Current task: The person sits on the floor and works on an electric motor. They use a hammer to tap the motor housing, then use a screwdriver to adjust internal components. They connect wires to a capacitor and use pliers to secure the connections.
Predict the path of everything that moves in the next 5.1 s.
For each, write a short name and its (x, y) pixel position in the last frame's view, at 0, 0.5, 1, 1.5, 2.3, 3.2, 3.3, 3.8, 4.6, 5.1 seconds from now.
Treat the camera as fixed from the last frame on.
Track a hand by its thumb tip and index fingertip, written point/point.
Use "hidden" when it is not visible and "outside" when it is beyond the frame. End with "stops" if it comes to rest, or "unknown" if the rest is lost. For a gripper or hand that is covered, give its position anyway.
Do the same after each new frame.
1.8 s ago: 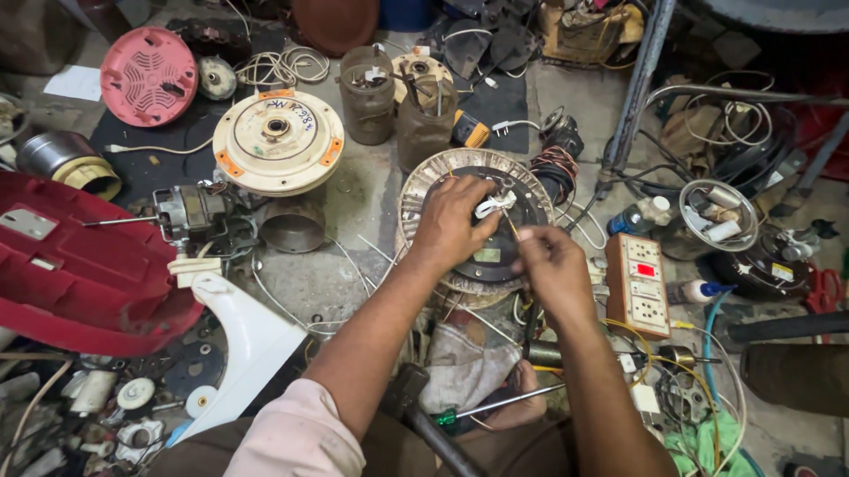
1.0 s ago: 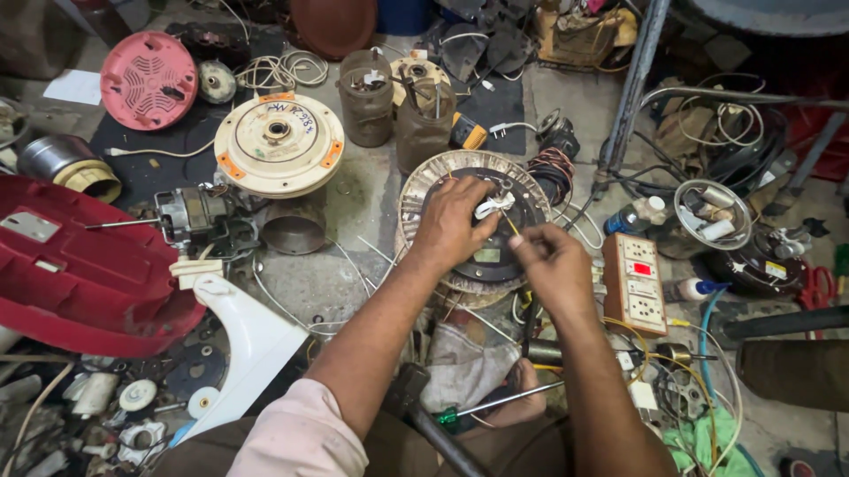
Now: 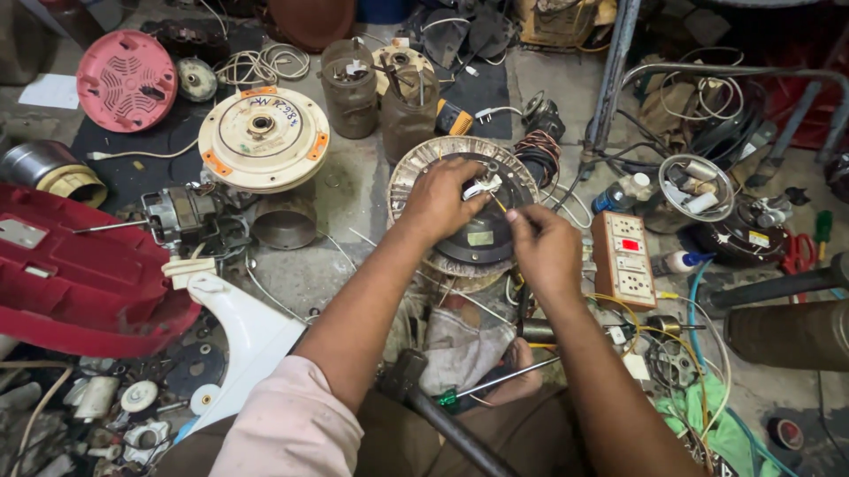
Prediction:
yellow-handled screwdriver: (504, 209) (519, 241) (548, 273) (576, 293) (612, 318) (527, 201) (525, 198) (577, 222) (585, 218) (569, 211)
white cylindrical capacitor with leads: hidden hidden hidden hidden (613, 278) (496, 178) (494, 176) (493, 173) stops
left hand: (494, 194)/(490, 160) (494, 191)/(491, 158) (472, 201)/(466, 173) unknown
right hand: (509, 203)/(517, 205) (503, 213)/(507, 213) (554, 280)/(552, 263) outside (622, 293)/(623, 274) (484, 181)/(505, 187) (484, 179)/(502, 185) (541, 214)/(546, 211) (549, 208)/(550, 207) (527, 214)/(529, 207)

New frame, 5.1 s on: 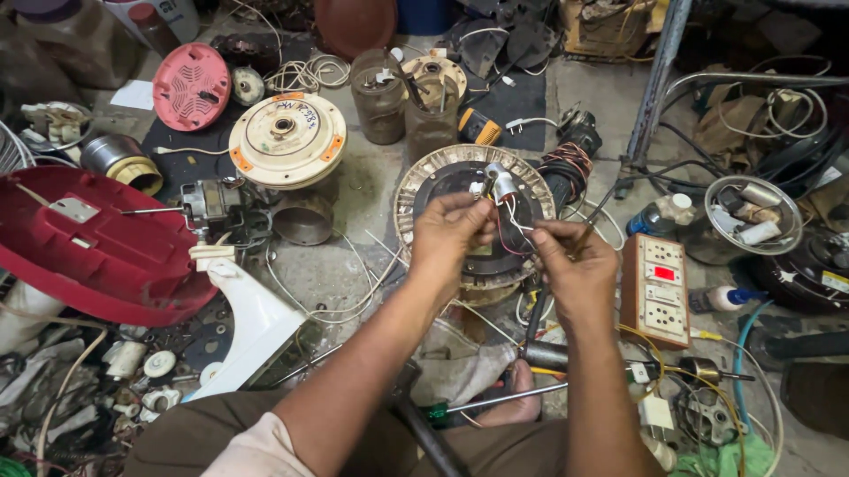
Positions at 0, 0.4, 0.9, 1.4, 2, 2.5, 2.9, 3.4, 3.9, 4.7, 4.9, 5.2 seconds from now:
yellow-handled screwdriver: (584, 235) (567, 248) (548, 265) (530, 280) (533, 288) (537, 296) (528, 318) (545, 304) hidden hidden hidden hidden
white cylindrical capacitor with leads: (503, 184) (503, 184) (504, 186) (505, 185) (505, 184) (508, 188) (511, 189) (510, 188) (509, 189) (515, 197) stops
left hand: (492, 213)/(483, 198) (499, 229)/(504, 220) (500, 235)/(503, 226) (493, 242)/(494, 239) (494, 243)/(496, 239) (491, 247)/(501, 237) (500, 248)/(510, 238) (503, 248)/(511, 239) (504, 246)/(513, 240) (470, 236)/(473, 224) (466, 269)/(487, 253) (482, 265)/(493, 251)
right hand: (538, 234)/(541, 227) (521, 237)/(523, 228) (516, 237)/(526, 237) (521, 240)/(518, 253) (523, 249)/(533, 240) (515, 258)/(517, 251) (521, 255)/(532, 253) (527, 251)/(533, 254) (536, 258)/(543, 254) (533, 254)/(539, 265) (550, 263)/(548, 259) (554, 273)/(556, 281)

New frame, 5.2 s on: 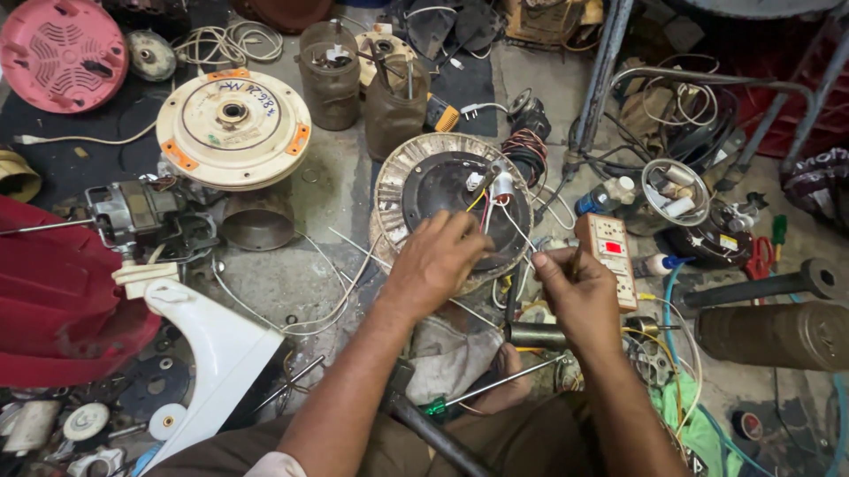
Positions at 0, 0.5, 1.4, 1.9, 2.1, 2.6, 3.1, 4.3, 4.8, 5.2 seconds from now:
yellow-handled screwdriver: hidden hidden (546, 277) (551, 278) (543, 285) (551, 247) (556, 246) hidden hidden hidden
left hand: (476, 258)/(488, 243) (497, 242)/(497, 235) (506, 234)/(500, 228) (501, 256)/(509, 230) (496, 251)/(505, 233) (498, 241)/(503, 229) (491, 247)/(504, 232) stops
right hand: (539, 258)/(538, 265) (516, 246)/(517, 237) (545, 234)/(533, 235) (548, 237)/(545, 244) (541, 241)/(541, 246) (520, 236)/(520, 236) (525, 246)/(522, 247) (519, 252)/(516, 249) (521, 252)/(528, 245) (522, 255)/(529, 246)

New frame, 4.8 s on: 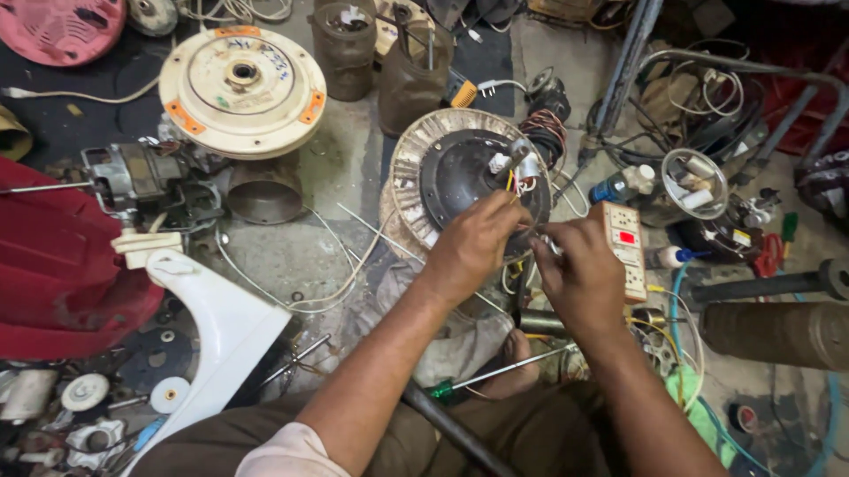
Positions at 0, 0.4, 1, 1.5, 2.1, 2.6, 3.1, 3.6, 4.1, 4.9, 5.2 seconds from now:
yellow-handled screwdriver: hidden hidden (506, 364) (459, 337) (458, 328) stops
red-handled pliers: hidden hidden hidden hidden hidden hidden (584, 349) (626, 286) (536, 273) (592, 344) (594, 354)
round black and cream fan motor with wires: (471, 183) (471, 183) (476, 188) (485, 193) (485, 193) (481, 190) (478, 189) (472, 185) stops
left hand: (507, 225)/(523, 216) (505, 229)/(524, 217) (501, 228)/(521, 212) (506, 231)/(504, 221) (509, 236)/(516, 223) (481, 156)/(472, 164) (489, 190)/(509, 185) (502, 179)/(507, 172) (489, 204)/(500, 194) (572, 359)/(561, 345) (556, 326)/(551, 311)
right hand: (540, 238)/(547, 230) (541, 241)/(548, 232) (499, 306)/(502, 293) (449, 387)/(441, 372) (540, 372)/(556, 367) (545, 362)/(555, 343) (558, 344)/(567, 319) (647, 308)/(649, 291) (509, 233)/(497, 216) (595, 395)/(590, 340) (574, 361)/(561, 328)

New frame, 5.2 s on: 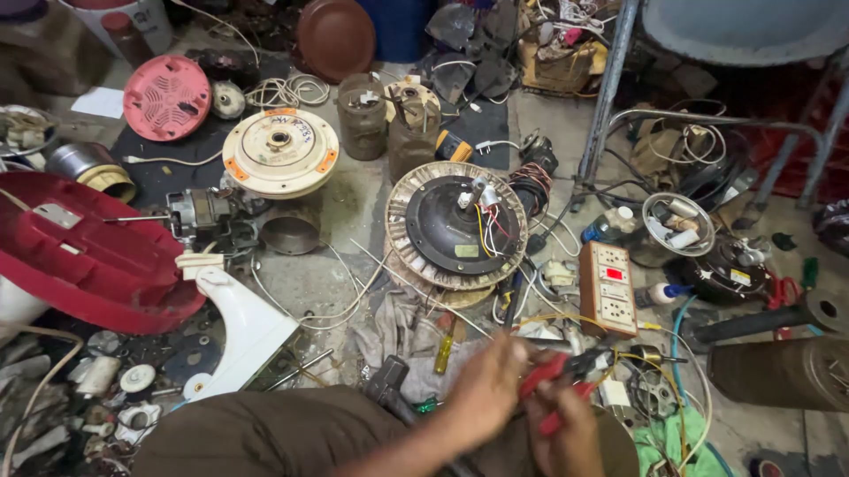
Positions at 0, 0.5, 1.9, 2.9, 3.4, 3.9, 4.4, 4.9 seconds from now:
white cylindrical capacitor with leads: (488, 195) (490, 199) (493, 204) (496, 209) (500, 207) (500, 206) (498, 204) (494, 203)
red-handled pliers: (564, 375) (553, 293) (531, 284) (601, 259) (529, 272) (528, 266) (532, 271) (627, 265)
left hand: (518, 341)/(520, 331) (494, 230)/(500, 221) (500, 246)/(504, 241) (497, 243)/(502, 238) (499, 241)/(505, 237) (497, 238)/(505, 233) (500, 239)/(506, 237) (496, 238)/(499, 236)
right hand: (550, 384)/(543, 356) (530, 303)/(556, 258) (512, 292)/(519, 255) (551, 269)/(560, 234) (521, 285)/(536, 218) (519, 282)/(527, 224) (522, 286)/(531, 241) (603, 254)/(605, 240)

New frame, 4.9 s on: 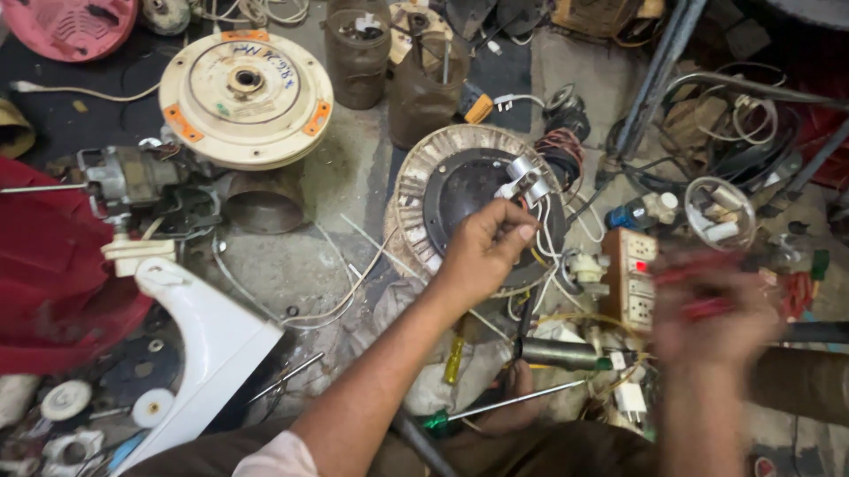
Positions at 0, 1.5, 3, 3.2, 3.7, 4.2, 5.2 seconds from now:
red-handled pliers: (696, 282) (446, 418) stops
long yellow cable: (624, 331) (624, 331) (624, 331) (624, 331) (624, 331) (710, 413) (737, 458)
left hand: (533, 231)/(535, 228) (535, 241)/(535, 231) (416, 303)/(407, 284) (481, 312)/(454, 267) (447, 388)/(456, 350) (550, 385)/(580, 360) (547, 419)/(548, 444)
right hand: (670, 266)/(672, 248) (571, 257)/(565, 233) (452, 375)/(455, 337) (456, 418)/(446, 374) (593, 334)/(590, 310) (595, 404)/(602, 383) outside

